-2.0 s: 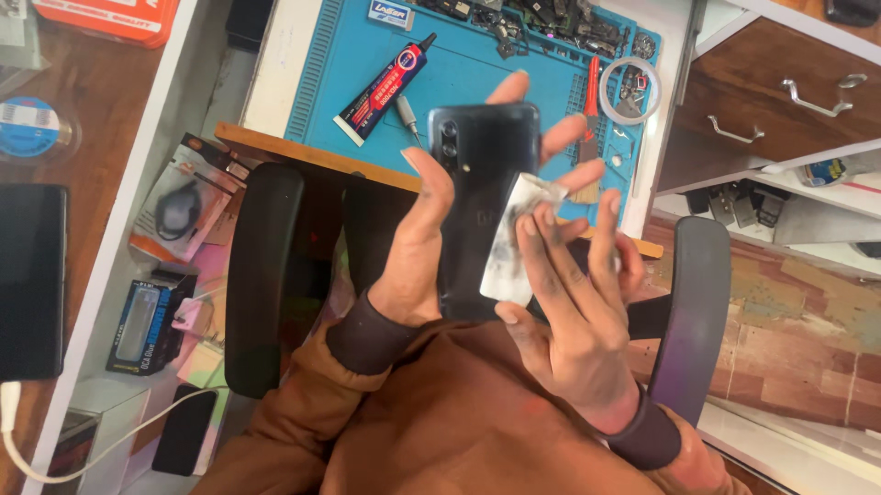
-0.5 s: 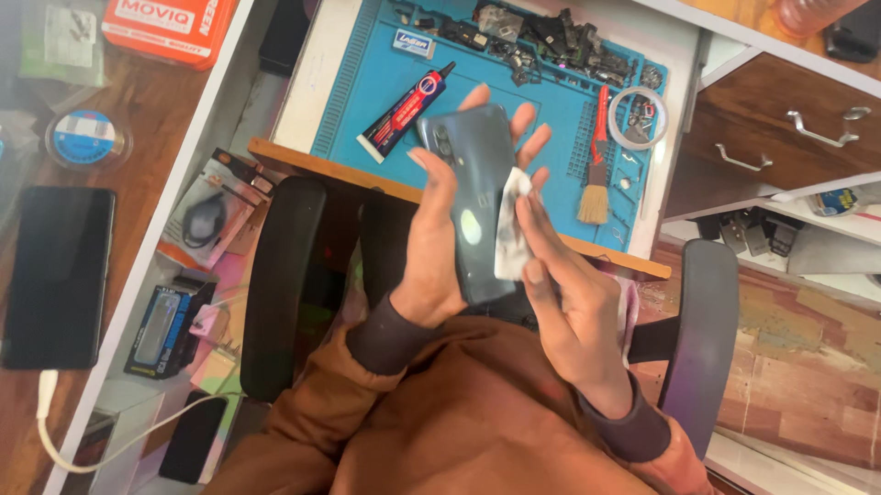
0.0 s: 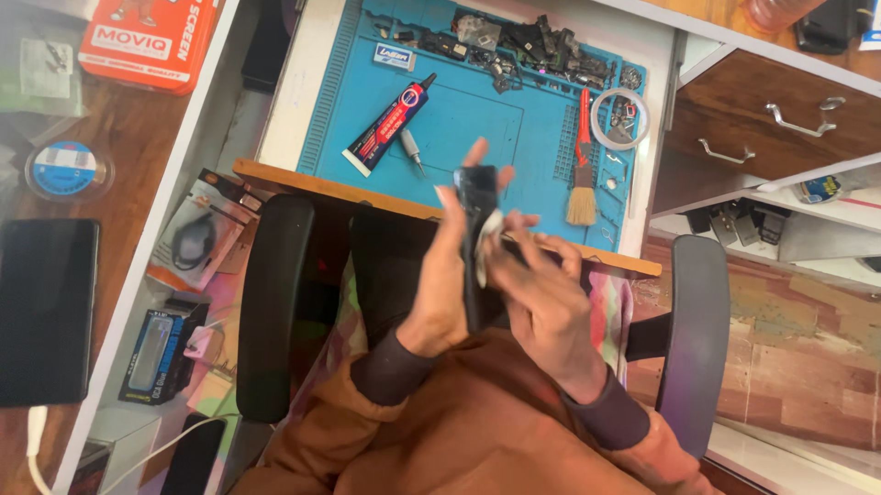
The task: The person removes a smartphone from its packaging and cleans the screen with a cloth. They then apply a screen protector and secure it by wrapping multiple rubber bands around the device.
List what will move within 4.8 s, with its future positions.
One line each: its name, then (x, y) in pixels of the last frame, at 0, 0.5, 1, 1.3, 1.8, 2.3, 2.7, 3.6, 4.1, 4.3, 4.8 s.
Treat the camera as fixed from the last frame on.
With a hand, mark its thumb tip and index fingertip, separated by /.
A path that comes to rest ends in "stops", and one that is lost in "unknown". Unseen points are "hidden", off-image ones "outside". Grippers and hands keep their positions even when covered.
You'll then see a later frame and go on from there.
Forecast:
black smartphone: (478, 245) (409, 230) (423, 200) (461, 208) (431, 184) (448, 202) (438, 192) (437, 162) (422, 163) (420, 164) (428, 167)
white cleaning cloth: (487, 245) (559, 183) (517, 150) stops
bunch of green rubber bands: hidden hidden hidden hidden hidden hidden hidden (744, 52) (468, 121) (482, 125) (482, 125)
left hand: (439, 186)/(478, 142) (376, 175)/(380, 140) (425, 184)/(382, 135) (469, 188)/(488, 166) (448, 166)/(469, 163) (398, 143)/(483, 189) (384, 134)/(475, 182) (388, 104)/(466, 146) (375, 108)/(448, 141) (374, 113)/(446, 142) (383, 116)/(453, 145)
right hand: (509, 271)/(490, 248) (545, 199)/(543, 158) (463, 248)/(443, 237) (538, 238)/(515, 249) (785, 96)/(777, 93) (789, 111)/(790, 101) (789, 116)/(795, 100) (711, 112)/(730, 78) (504, 125)/(505, 115) (507, 126)/(510, 121) (534, 132)/(521, 116)

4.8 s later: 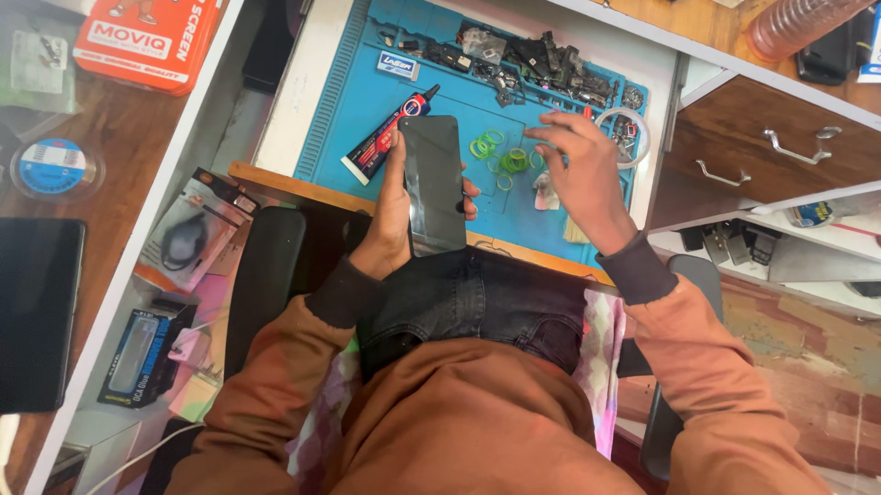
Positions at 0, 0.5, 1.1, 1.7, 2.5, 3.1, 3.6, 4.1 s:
black smartphone: (434, 186) (434, 189) (470, 210) (478, 226) (510, 259) (449, 205) (433, 204) (487, 272)
yellow-green rubber band: hidden hidden (523, 189) (631, 222) (536, 259) (467, 201) (447, 197) (473, 264)
left hand: (388, 133)/(459, 163) (388, 134)/(460, 165) (430, 142)/(506, 171) (478, 194)/(522, 191) (509, 267)/(537, 221) (440, 158)/(467, 129) (387, 164)/(414, 158) (499, 241)/(528, 235)
right hand: (541, 150)/(528, 135) (534, 151)/(535, 144) (539, 192)/(525, 198) (615, 256)/(628, 155) (512, 301)/(494, 247) (508, 260)/(470, 231) (471, 272)/(456, 251) (528, 215)/(520, 232)

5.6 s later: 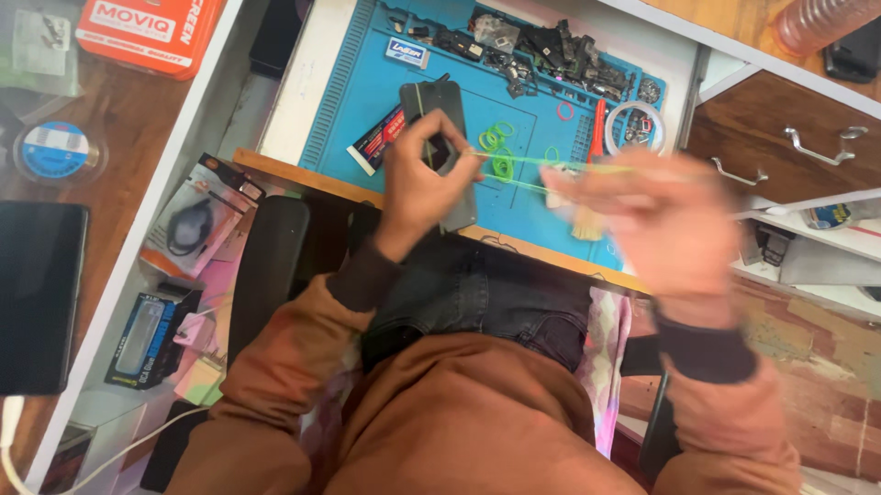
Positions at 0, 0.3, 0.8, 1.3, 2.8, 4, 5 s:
black smartphone: (439, 151) (490, 194) (532, 266) (541, 294) (425, 168) (424, 165) (430, 185)
yellow-green rubber band: (421, 110) (472, 180) (528, 263) (535, 293) (405, 168) (408, 168) (416, 188)
green rubber band: (530, 170) (584, 213) (590, 273) (598, 292) (448, 165) (442, 162) (449, 196)
left hand: (474, 151)/(463, 149) (508, 193)/(457, 93) (538, 284)/(578, 246) (530, 297)/(583, 277) (425, 115)/(438, 119) (417, 124)/(415, 106) (464, 165)/(457, 155)
right hand: (559, 196)/(535, 184) (568, 247)/(586, 142) (539, 325)/(553, 186) (552, 354)/(543, 213) (501, 235)/(487, 209) (516, 138)/(502, 124) (475, 172)/(476, 161)

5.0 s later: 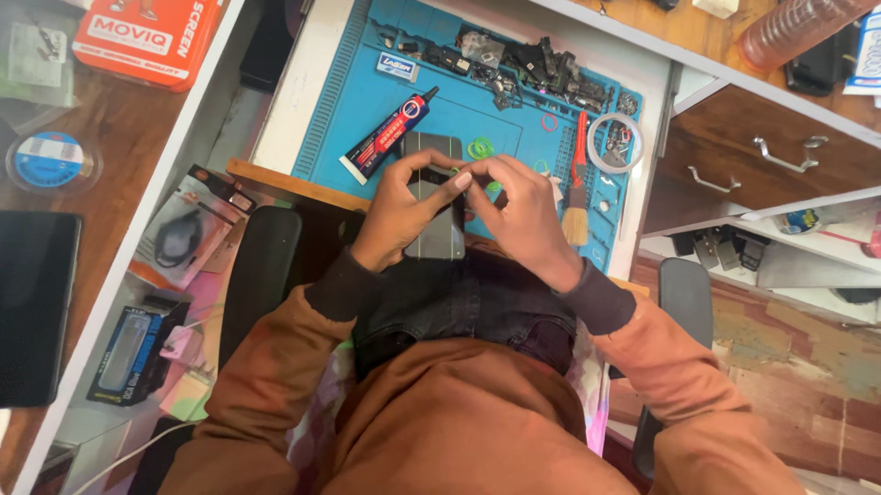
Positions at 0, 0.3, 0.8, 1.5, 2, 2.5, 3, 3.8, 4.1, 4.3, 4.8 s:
black smartphone: (434, 197) (426, 180) (478, 232) (513, 276) (554, 316) (541, 307) (494, 304) (483, 305) (476, 315) (477, 305) (456, 263)
yellow-green rubber band: (420, 199) (410, 145) (472, 213) (488, 258) (483, 269) (479, 280) (474, 292) (456, 292) (447, 306) (450, 299) (441, 250)
green rubber band: (452, 206) (441, 145) (499, 234) (525, 283) (519, 297) (514, 311) (508, 325) (483, 305) (476, 311) (482, 307) (473, 277)
green rubber band: hidden (475, 183) (602, 200) (606, 257) (590, 316) (552, 304) (543, 261) (526, 249) (510, 254) (505, 246) (456, 205)
red rubber band: (549, 122) (549, 122) (549, 122) (549, 122) (549, 122) (549, 122) (549, 122) (549, 122) (549, 122) (549, 122) (531, 151)
left hand: (466, 177)/(458, 168) (452, 176)/(440, 185) (503, 239)/(488, 154) (534, 251)/(541, 205) (538, 336)/(571, 281) (518, 331)/(556, 275) (527, 278)/(538, 246) (498, 250)/(535, 244) (486, 258)/(522, 237) (488, 257)/(508, 211) (491, 235)/(487, 190)
right hand: (476, 184)/(477, 174) (508, 201)/(493, 194) (575, 244)/(577, 133) (801, 379)/(708, 319) (551, 347)/(557, 221) (568, 321)/(558, 291) (567, 295)/(588, 235) (580, 236)/(592, 190) (600, 156)/(605, 131) (571, 149)/(577, 132) (544, 157)/(534, 160)

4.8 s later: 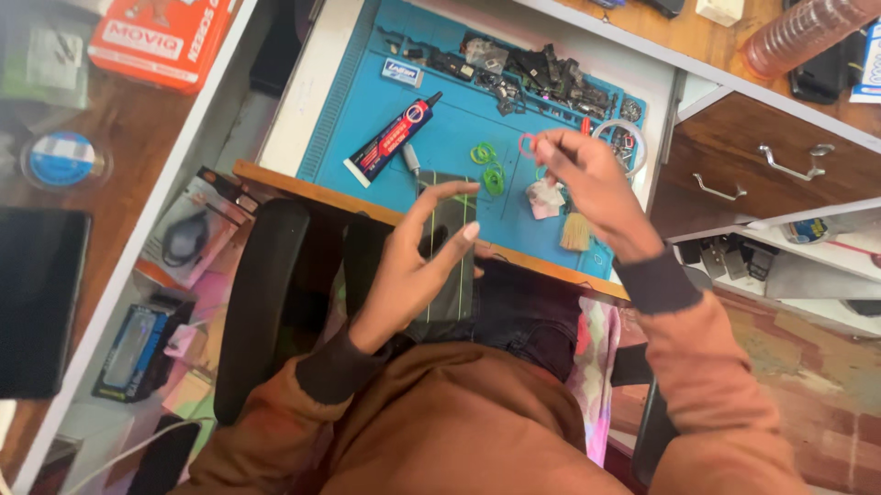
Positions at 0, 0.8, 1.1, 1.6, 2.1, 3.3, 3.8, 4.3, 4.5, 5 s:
black smartphone: (446, 254) (443, 205) (455, 208) (498, 234) (528, 311) (544, 335) (523, 315) (480, 319) (480, 313) (473, 305)
yellow-green rubber band: (431, 241) (427, 205) (427, 220) hidden hidden hidden hidden (487, 319) (479, 313) (479, 305)
green rubber band: (463, 268) (464, 205) (468, 206) hidden hidden hidden hidden (445, 313) (448, 311) (446, 297)
green rubber band: (447, 195) (442, 154) (432, 153) (435, 173) hidden hidden hidden (423, 363) (423, 353) (428, 352)
red rubber band: (529, 144) (545, 260) (522, 307) (577, 283) (561, 303) (573, 340) (552, 318) (544, 280) (539, 271) (517, 255)
left hand: (482, 226)/(479, 181) (477, 208)/(457, 203) (463, 203)/(418, 144) (513, 283)/(551, 250) (491, 321)/(581, 304) (502, 347)/(541, 305) (507, 337)/(544, 277) (499, 281)/(524, 262) (497, 271)/(524, 266) (486, 269)/(500, 232)
right hand: (542, 150)/(532, 153) (607, 289)/(586, 232) (488, 334)/(511, 243) (541, 286)/(556, 248) (526, 337)/(530, 275) (538, 352)/(538, 246) (563, 326)/(549, 296) (562, 288)/(575, 239) (562, 264)/(572, 230) (542, 267)/(548, 224)

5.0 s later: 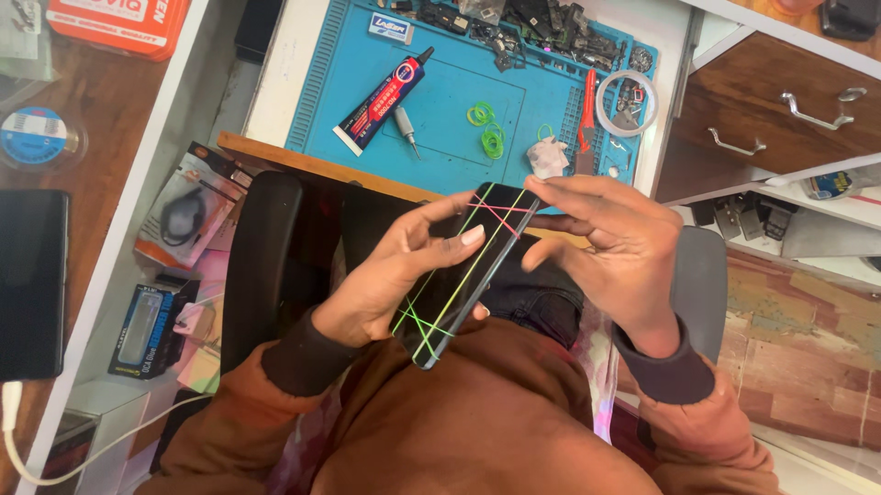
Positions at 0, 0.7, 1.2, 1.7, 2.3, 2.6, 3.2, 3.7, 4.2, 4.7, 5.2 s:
black smartphone: (464, 275) (426, 251) (410, 208) (415, 162) (437, 113) (451, 116) (470, 174) (528, 262) (517, 258) (511, 238) (548, 247)
yellow-green rubber band: (471, 275) (440, 257) (427, 207) (431, 161) (453, 113) (470, 105) (492, 177) (501, 196) (511, 217) (521, 239) (576, 260)
green rubber band: (436, 268) (408, 231) (387, 198) (398, 130) (428, 91) (439, 94) (455, 160) (462, 179) (471, 199) (480, 221) (527, 237)
green rubber band: (420, 325) (413, 305) (403, 266) hidden hidden hidden hidden hidden hidden (477, 310) (502, 337)
red rubber band: (500, 214) (445, 196) (412, 156) (417, 113) (436, 68) (454, 66) (499, 133) (578, 263) (553, 244) (535, 156) (592, 198)
green rubber band: hidden hidden hidden (514, 103) (519, 117) (491, 136) (649, 236) (527, 276) (527, 279) (599, 266) (663, 299)
left hand: (475, 236)/(491, 199) (428, 245)/(402, 174) (410, 212)/(363, 138) (444, 167)/(446, 143) (487, 138)/(473, 107) (489, 147)/(481, 139) (481, 217)/(464, 118) (473, 295)/(544, 238) (486, 289)/(500, 229) (502, 235)/(502, 206) (544, 286)/(537, 215)
right hand: (535, 232)/(539, 186) (530, 169)/(522, 143) (480, 118)/(470, 106) (520, 103)/(517, 85) (534, 125)/(529, 111) (516, 149)/(505, 144) (608, 255)/(596, 158) (520, 329)/(503, 237) (537, 328)/(504, 236) (813, 381)/(800, 280) (600, 307)/(783, 148)

